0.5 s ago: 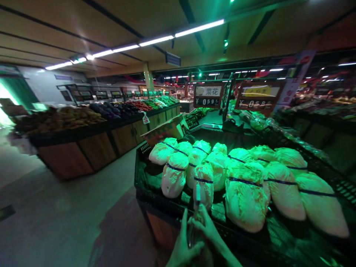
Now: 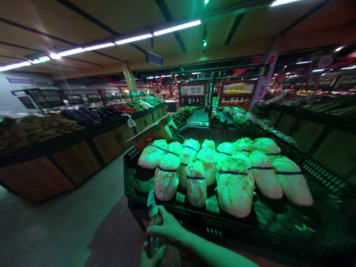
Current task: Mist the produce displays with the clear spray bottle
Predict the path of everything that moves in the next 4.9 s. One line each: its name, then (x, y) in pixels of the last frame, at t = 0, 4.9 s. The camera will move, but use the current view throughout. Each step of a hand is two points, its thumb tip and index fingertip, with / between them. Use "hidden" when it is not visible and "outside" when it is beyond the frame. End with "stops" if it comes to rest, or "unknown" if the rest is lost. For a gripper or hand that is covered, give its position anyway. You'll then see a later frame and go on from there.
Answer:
clear plastic spray bottle: (155, 231) (161, 165)
left hand: (164, 241)/(159, 238) (169, 168)/(166, 161)

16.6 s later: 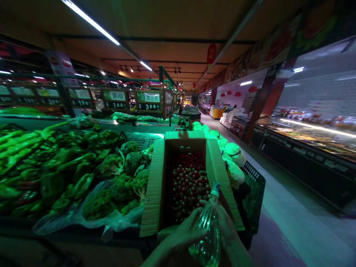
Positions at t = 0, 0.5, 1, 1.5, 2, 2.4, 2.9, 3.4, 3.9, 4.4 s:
clear plastic spray bottle: (208, 228) (178, 215) (193, 192) (187, 196) (190, 194) stops
left hand: (206, 236)/(209, 210) (175, 216)/(171, 202) (193, 193)/(192, 186) (186, 189)/(185, 186) (190, 194)/(188, 189) (190, 195)/(188, 189) (191, 197)/(188, 191) (191, 197)/(189, 189) (193, 201)/(189, 190) (194, 202)/(189, 191)

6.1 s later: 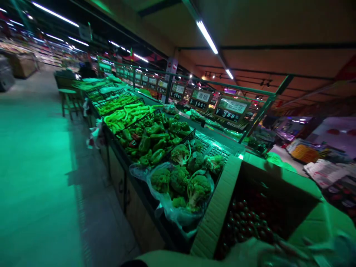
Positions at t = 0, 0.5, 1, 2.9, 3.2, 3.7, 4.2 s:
clear plastic spray bottle: (306, 258) (167, 202) (131, 189) (169, 192) (162, 164) (149, 166) (137, 211)
left hand: outside/(277, 247) (152, 214)/(169, 199) (129, 196)/(134, 192) (167, 192)/(176, 187) (161, 167)/(167, 162) (148, 169)/(156, 162) (135, 213)/(147, 206)
right hand: (255, 232)/(254, 227) (174, 197)/(183, 193) (133, 173)/(140, 173) (180, 170)/(186, 175) (166, 146)/(171, 150) (155, 148)/(162, 152) (152, 189)/(157, 195)

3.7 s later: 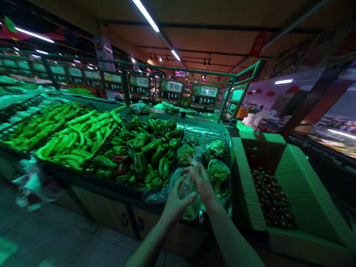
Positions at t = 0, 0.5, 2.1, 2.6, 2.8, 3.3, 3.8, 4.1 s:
clear plastic spray bottle: (191, 189) (201, 238) hidden hidden (162, 242) (56, 227) (42, 215) (110, 192)
left hand: (195, 193)/(189, 180) (205, 243)/(201, 226) unknown
right hand: (190, 167)/(190, 166) (203, 207)/(203, 209) unknown

